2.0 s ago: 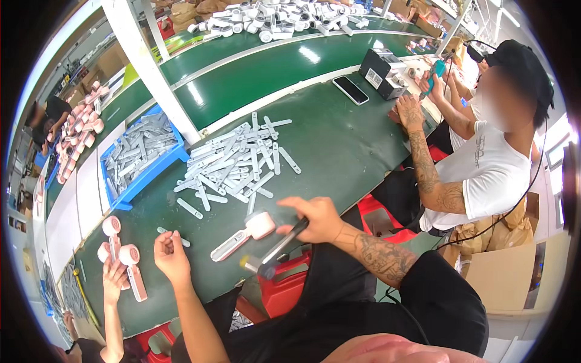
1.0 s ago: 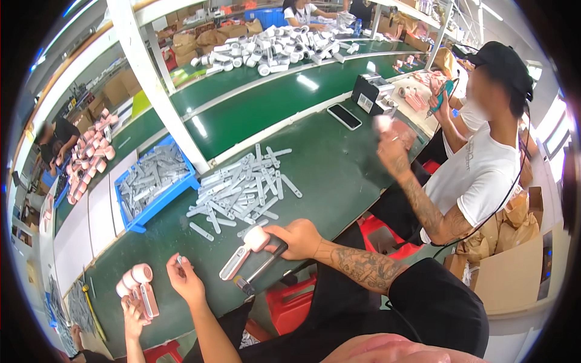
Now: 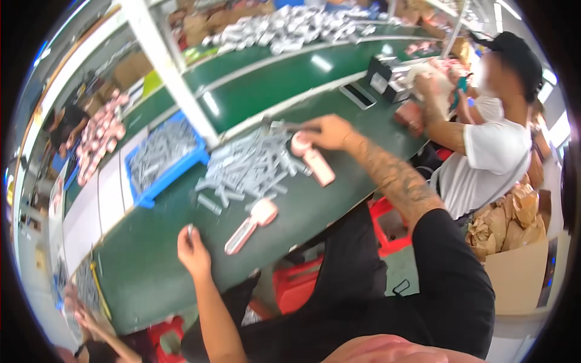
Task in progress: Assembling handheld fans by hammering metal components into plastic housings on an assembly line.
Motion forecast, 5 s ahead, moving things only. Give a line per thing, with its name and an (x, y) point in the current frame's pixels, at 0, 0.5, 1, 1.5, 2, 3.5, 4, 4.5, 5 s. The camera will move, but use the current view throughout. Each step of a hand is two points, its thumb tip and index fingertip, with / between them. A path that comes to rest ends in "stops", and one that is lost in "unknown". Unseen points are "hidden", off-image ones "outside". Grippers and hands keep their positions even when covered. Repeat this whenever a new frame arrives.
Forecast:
small mallet with black and yellow head: (296, 127) (305, 127) (294, 196) (293, 196) (293, 196) (319, 218) (328, 193) (341, 146) (322, 128)
pink handheld fan: (311, 157) (319, 170) (298, 216) (294, 220) (291, 223) (295, 220) (291, 222) (276, 228) (260, 211)
pink handheld fan: hidden hidden hidden hidden hidden hidden hidden (321, 146) (348, 154)
gray cover strip: (191, 233) (223, 254) (288, 228) (287, 228) (264, 229) (283, 233) (280, 234) (268, 240) (249, 220)
left hand: (193, 229)/(191, 225) (223, 255)/(218, 247) (293, 228)/(291, 220) (293, 230)/(287, 225) (269, 227)/(265, 220) (289, 230)/(285, 227) (288, 235)/(276, 225) (271, 244)/(259, 231) (256, 225)/(240, 204)
right hand: (302, 138)/(304, 127) (319, 150)/(329, 139) (299, 216)/(316, 206) (299, 218)/(316, 204) (299, 217)/(316, 204) (352, 228)/(336, 213) (353, 216)/(344, 199) (350, 158)/(344, 142) (342, 143)/(336, 131)

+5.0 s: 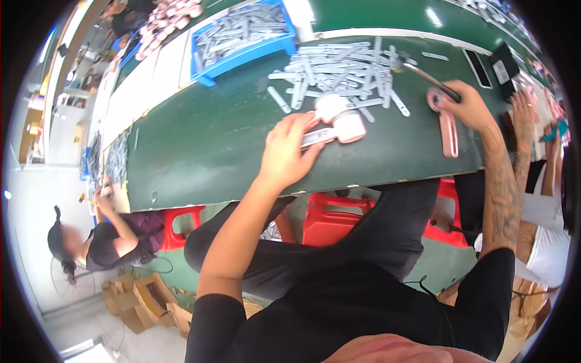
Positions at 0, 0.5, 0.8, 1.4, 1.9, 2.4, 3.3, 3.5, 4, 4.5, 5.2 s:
small mallet with black and yellow head: (428, 78) (381, 130) (365, 128) (350, 127) (381, 167) (390, 173) (411, 111) (413, 105) (405, 112) (398, 111) (403, 110)
pink handheld fan: (445, 121) (375, 172) (359, 170) (356, 166) (358, 166) (355, 169) (354, 155) (354, 151) stops
gray cover strip: (279, 100) (266, 116) (293, 142) (341, 175) (338, 173) (336, 175) (336, 163) (336, 157) (331, 153) stops
gray cover strip: hidden hidden hidden hidden hidden hidden hidden hidden hidden (278, 86) (254, 86)
left hand: (320, 145)/(312, 116) (261, 120)/(258, 115) (294, 141)/(295, 131) (344, 175)/(346, 168) (345, 174)/(342, 169) (344, 176)/(340, 172) (340, 169)/(331, 158) (339, 161)/(329, 148) (274, 108)/(271, 107) (283, 91)/(282, 89) (254, 97)/(250, 95)
right hand: (443, 105)/(441, 90) (386, 162)/(401, 145) (370, 158)/(389, 145) (356, 159)/(377, 145) (407, 189)/(401, 169) (415, 201)/(409, 182) (424, 127)/(424, 118) (426, 122)/(428, 114) (423, 126)/(426, 121) stops

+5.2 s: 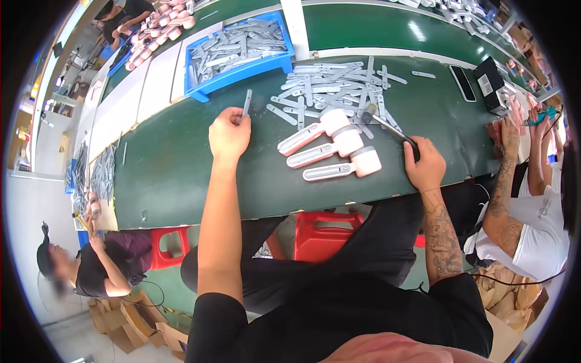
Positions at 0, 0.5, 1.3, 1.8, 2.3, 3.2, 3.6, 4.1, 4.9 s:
small mallet with black and yellow head: (391, 128) (384, 130) (381, 131) (381, 131) (378, 136) (401, 136) (362, 192) (342, 176) (355, 159)
pink handheld fan: (345, 168) (345, 168) (345, 168) (345, 168) (345, 168) (345, 168) (348, 176) (343, 161) (333, 163)
gray cover strip: (246, 105) (250, 137) (249, 141) (254, 144) (252, 142) (257, 132) (265, 138) stops
left hand: (245, 116)/(241, 114) (253, 139)/(251, 137) (251, 140)/(252, 141) (251, 144)/(254, 144) (251, 143)/(255, 142) (261, 135)/(251, 125) (326, 179)/(313, 119) (335, 170)/(327, 122) (320, 177)/(293, 129)
right hand: (406, 143)/(411, 140) (401, 145)/(407, 144) (396, 147)/(405, 145) (396, 147)/(405, 145) (394, 149)/(404, 146) (412, 140)/(419, 140) (362, 191)/(376, 147) (347, 179)/(370, 157) (386, 196)/(377, 168)

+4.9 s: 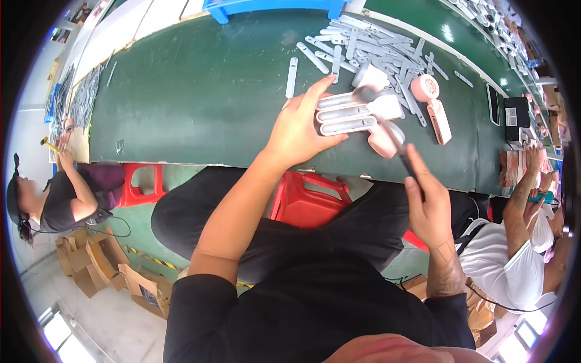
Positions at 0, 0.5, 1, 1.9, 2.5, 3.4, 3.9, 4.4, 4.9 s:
small mallet with black and yellow head: (389, 132) (373, 137) (370, 133) (355, 155) (392, 112) (389, 118) (384, 126) (359, 131) (449, 135)
left hand: (341, 137)/(329, 76) (345, 139)/(330, 74) (346, 138)/(323, 67) (347, 139)/(327, 71) (347, 140)/(329, 71) (346, 140)/(330, 78) (345, 139)/(331, 85) (345, 142)/(324, 77) (349, 143)/(342, 81)
right hand: (409, 181)/(409, 150) (396, 182)/(394, 151) (389, 184)/(388, 151) (385, 197)/(382, 166) (401, 166)/(404, 133) (394, 172)/(396, 140) (395, 174)/(397, 144) (380, 177)/(378, 147) (436, 176)/(452, 152)

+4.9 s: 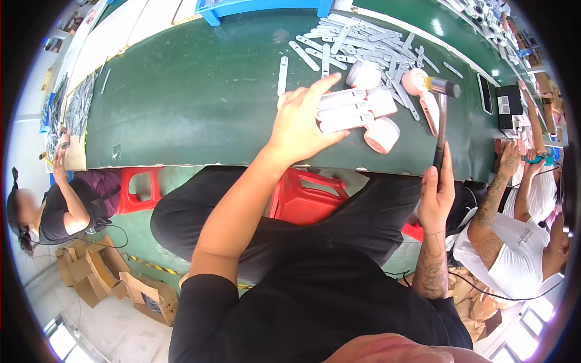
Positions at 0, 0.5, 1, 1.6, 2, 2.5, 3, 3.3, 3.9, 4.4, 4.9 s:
small mallet with black and yellow head: (442, 125) (476, 135) (471, 146) (407, 48) (398, 48) (452, 90) (409, 103) (405, 102) (398, 157) (396, 161) (438, 71)
pink handheld fan: (351, 91) (279, 81) (141, 82) (119, 83) stops
pink handheld fan: (360, 108) (297, 100) (152, 79) (128, 83) stops
pink handheld fan: (362, 125) (298, 126) (166, 75) (139, 82) stops
pink handheld fan: (425, 98) (425, 98) (425, 98) (425, 102) (431, 104) (403, 127) (369, 137) (368, 137) (373, 139) (377, 139) (388, 106)
gray cover strip: (282, 75) (282, 75) (282, 75) (282, 69) (284, 75) (359, 118) (355, 140) (359, 144) (360, 146) (365, 144) (377, 107)
left hand: (343, 138)/(334, 77) (268, 134)/(257, 109) (163, 90)/(127, 95) (279, 84)/(262, 74) (281, 80)/(273, 76) (342, 119)/(351, 108) (354, 140)/(355, 133) (358, 144)/(358, 137) (358, 143)/(353, 139) (360, 147)/(355, 135) (366, 114)/(359, 100)
right hand: (432, 166)/(445, 142) (454, 164)/(462, 151) (451, 171)/(456, 161) (420, 88)/(427, 72) (419, 86)/(424, 67) (428, 120)/(427, 118) (383, 135)/(388, 126) (382, 135)/(388, 126) (416, 197)/(417, 168) (410, 197)/(414, 169) (448, 100)/(444, 81)

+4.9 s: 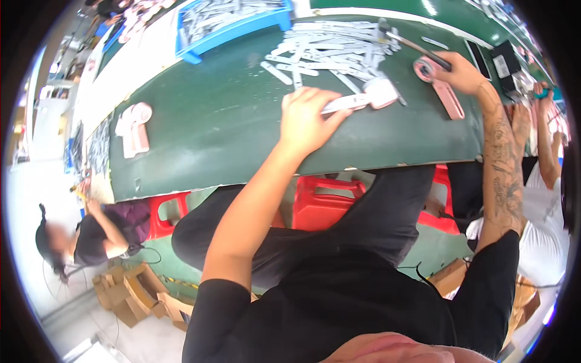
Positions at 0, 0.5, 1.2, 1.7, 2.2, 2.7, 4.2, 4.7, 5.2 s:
small mallet with black and yellow head: (415, 47) (426, 95) (360, 92) (360, 91) (369, 111) (389, 154) (436, 117) (421, 111) (416, 110)
pink handheld fan: (439, 86) (415, 152) (355, 137) (357, 136) (354, 137) (357, 137) (367, 114) stops
pink handheld fan: hidden hidden hidden hidden (431, 66) (431, 66) (376, 149) (368, 147) (365, 146)
gray cover strip: (297, 76) (291, 84) (325, 130) (335, 141) (335, 143) (337, 144) (348, 118) stops
gray cover strip: (276, 73) (276, 73) (276, 73) (276, 73) (276, 73) (276, 73) (252, 91) (343, 159) (343, 163)
left hand: (346, 113)/(336, 100) (291, 93)/(295, 87) (330, 134)/(334, 119) (341, 144)/(339, 138) (346, 143)/(343, 136) (345, 144)/(342, 139) (258, 86)/(248, 83) (339, 157)/(346, 148) (343, 165)/(341, 153)
right hand: (434, 75)/(425, 56) (424, 131)/(439, 129) (363, 126)/(388, 128) (363, 126)/(388, 131) (389, 149)/(393, 141) (409, 190)/(405, 165) (402, 144)/(409, 147) (382, 141)/(397, 146) (384, 146)/(398, 145)

